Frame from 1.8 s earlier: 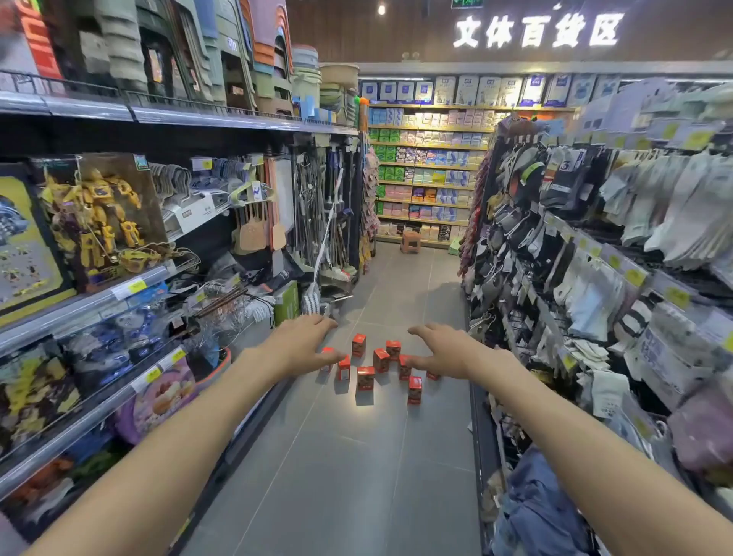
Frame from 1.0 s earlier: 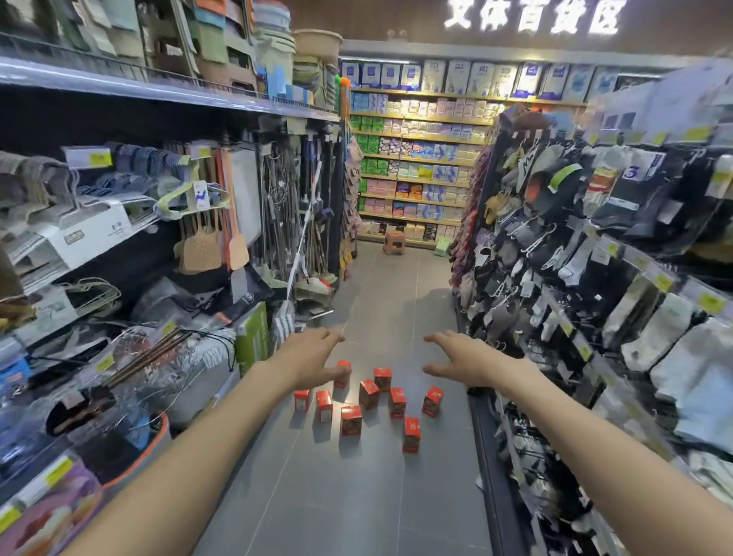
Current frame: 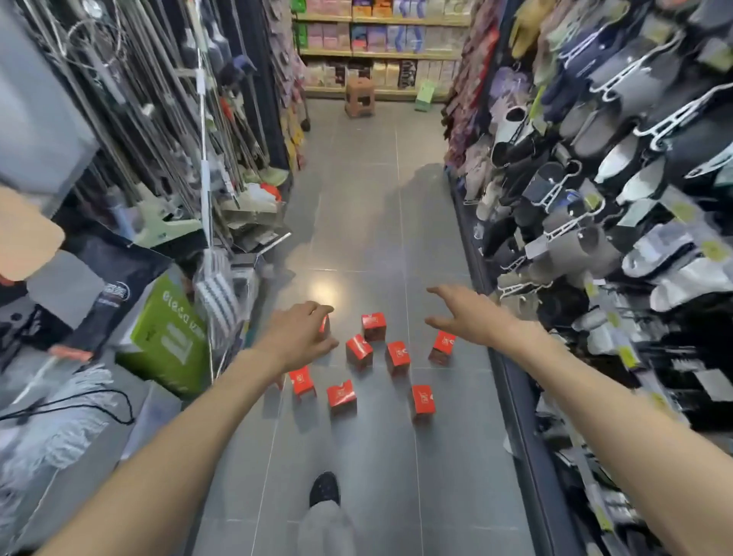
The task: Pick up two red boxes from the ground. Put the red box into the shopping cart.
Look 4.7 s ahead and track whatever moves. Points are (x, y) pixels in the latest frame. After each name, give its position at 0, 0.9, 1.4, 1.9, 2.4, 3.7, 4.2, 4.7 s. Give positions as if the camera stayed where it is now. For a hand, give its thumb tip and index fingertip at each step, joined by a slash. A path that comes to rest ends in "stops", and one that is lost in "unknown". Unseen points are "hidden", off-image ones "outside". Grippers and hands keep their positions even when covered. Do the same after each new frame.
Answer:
red box: (341, 398) (341, 398) (341, 398) (357, 385) (358, 380) (81, 281) outside hidden
red box: (423, 402) (423, 402) (423, 402) (419, 402) (421, 395) (162, 184) outside hidden
left hand: (338, 340)/(330, 307) (350, 384)/(346, 360) (347, 408)/(342, 381) (359, 398)/(355, 377) (363, 391)/(357, 371) (106, 271)/(25, 264) unknown
right hand: (426, 318)/(431, 286) (407, 365)/(415, 351) (411, 380)/(418, 366) (412, 395)/(438, 391) (412, 396)/(429, 390) (161, 185)/(160, 162) outside unknown

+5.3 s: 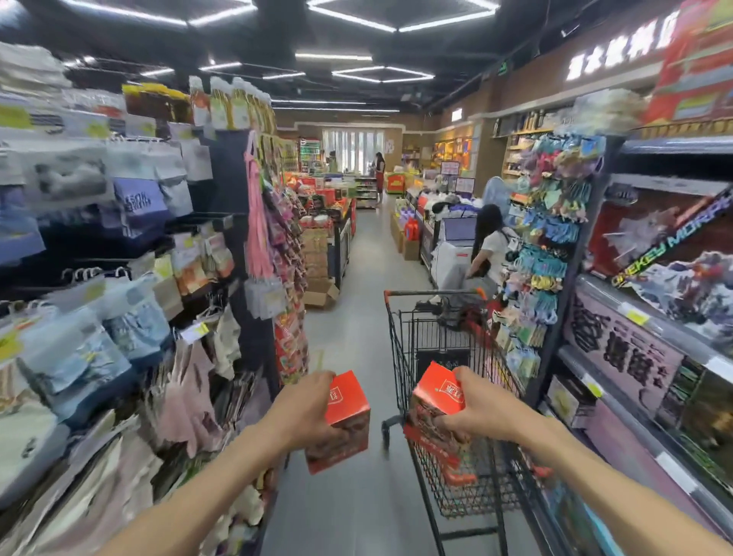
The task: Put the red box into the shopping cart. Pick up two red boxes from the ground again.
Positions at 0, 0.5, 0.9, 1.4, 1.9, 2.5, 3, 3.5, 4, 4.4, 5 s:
red box: (342, 420) (340, 314) (378, 272) (450, 292) (478, 336) (475, 397) (476, 413) stops
red box: (438, 410) (401, 316) (426, 292) (487, 312) (505, 368) (486, 425) (481, 437) (485, 434) (484, 431) (487, 436) (487, 436)
left hand: (349, 433)/(336, 387) (345, 317)/(336, 294) (377, 272)/(376, 259) (444, 291)/(454, 278) (472, 329)/(485, 325) (458, 383)/(480, 380) (464, 401)/(486, 395) (467, 396)/(489, 391) (468, 396)/(491, 387) (469, 393)/(491, 385) (493, 345)/(512, 347)
right hand: (437, 426)/(453, 392) (396, 314)/(406, 301) (415, 283)/(430, 277) (472, 298)/(486, 296) (486, 342)/(515, 349) (477, 400)/(502, 402) (473, 413)/(496, 412) (476, 411)/(498, 409) (478, 411)/(498, 404) (476, 411)/(495, 403) (498, 357)/(514, 368)

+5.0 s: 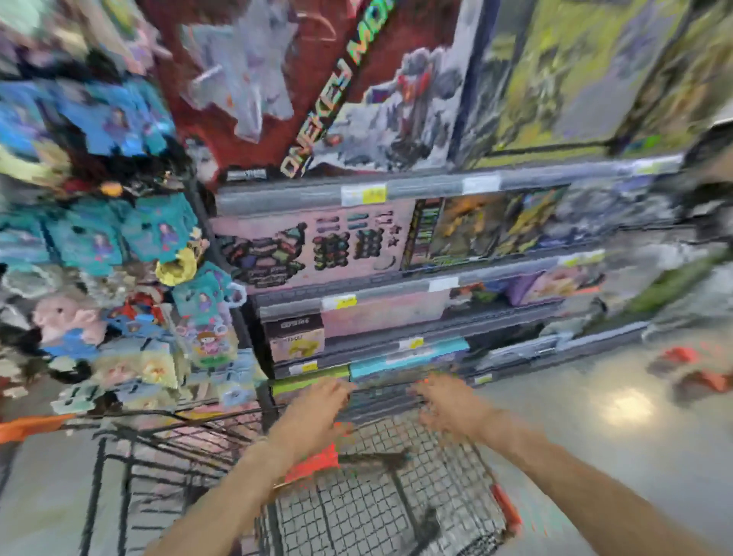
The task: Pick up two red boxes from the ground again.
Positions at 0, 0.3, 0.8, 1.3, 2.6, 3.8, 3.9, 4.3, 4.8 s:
left hand: (356, 420)/(353, 382) (533, 351)/(516, 297) outside outside outside outside outside outside outside
right hand: (408, 415)/(410, 390) (605, 361)/(601, 312) outside outside outside outside outside outside outside

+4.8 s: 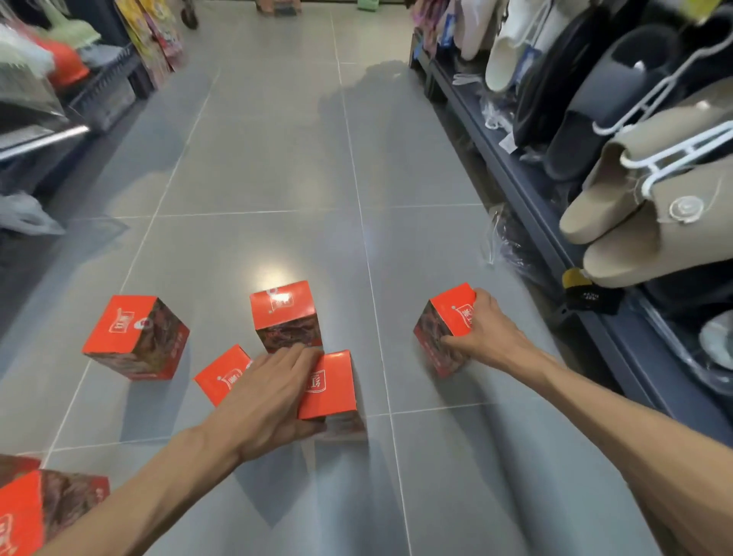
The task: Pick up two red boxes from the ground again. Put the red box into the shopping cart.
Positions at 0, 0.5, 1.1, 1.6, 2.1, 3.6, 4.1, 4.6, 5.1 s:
red box: (329, 393) outside hidden hidden hidden hidden hidden hidden hidden
red box: (447, 329) outside hidden hidden hidden hidden hidden hidden hidden
left hand: (327, 429)/(324, 362) outside unknown
right hand: (440, 342)/(469, 296) outside unknown

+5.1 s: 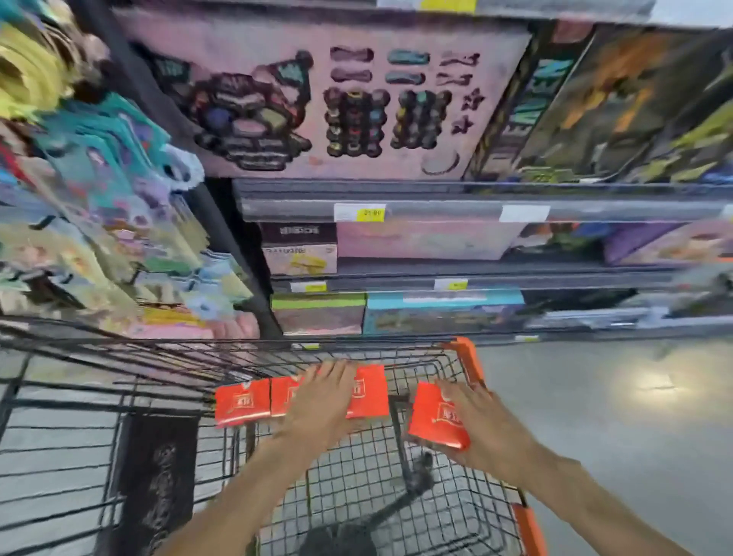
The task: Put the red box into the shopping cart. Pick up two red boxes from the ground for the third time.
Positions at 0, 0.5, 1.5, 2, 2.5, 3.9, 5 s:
red box: (439, 417) (414, 404) (390, 385) (409, 372) stops
left hand: (374, 419)/(356, 360) (359, 413)/(350, 364) (353, 417)/(345, 369) (393, 401)/(394, 349) outside outside outside
right hand: (431, 447)/(438, 379) (419, 433)/(414, 373) (424, 412)/(394, 360) (449, 402)/(449, 361) outside unknown

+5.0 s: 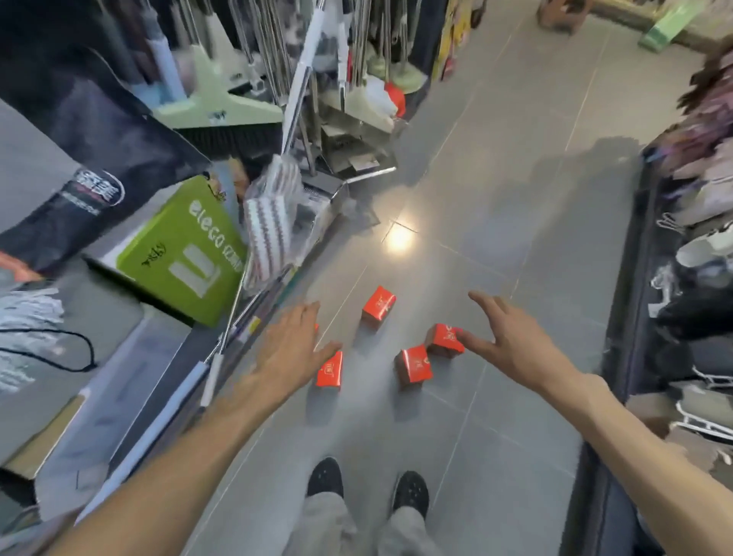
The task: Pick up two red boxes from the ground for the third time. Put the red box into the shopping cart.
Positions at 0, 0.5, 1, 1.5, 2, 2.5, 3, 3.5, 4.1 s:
red box: (330, 370) (330, 370) (330, 370) (346, 356) (335, 318) (253, 206) hidden hidden hidden
red box: (413, 366) (413, 366) (413, 366) (408, 360) (419, 320) (465, 152) hidden hidden hidden
left hand: (338, 341)/(315, 307) (350, 377)/(318, 350) (345, 370)/(325, 342) (352, 372)/(344, 340) (347, 333)/(336, 296) (253, 205)/(220, 95) unknown
right hand: (459, 332)/(473, 292) (408, 354)/(417, 331) (396, 352)/(411, 331) (400, 368)/(419, 355) (413, 333)/(426, 308) (488, 156)/(493, 68) unknown

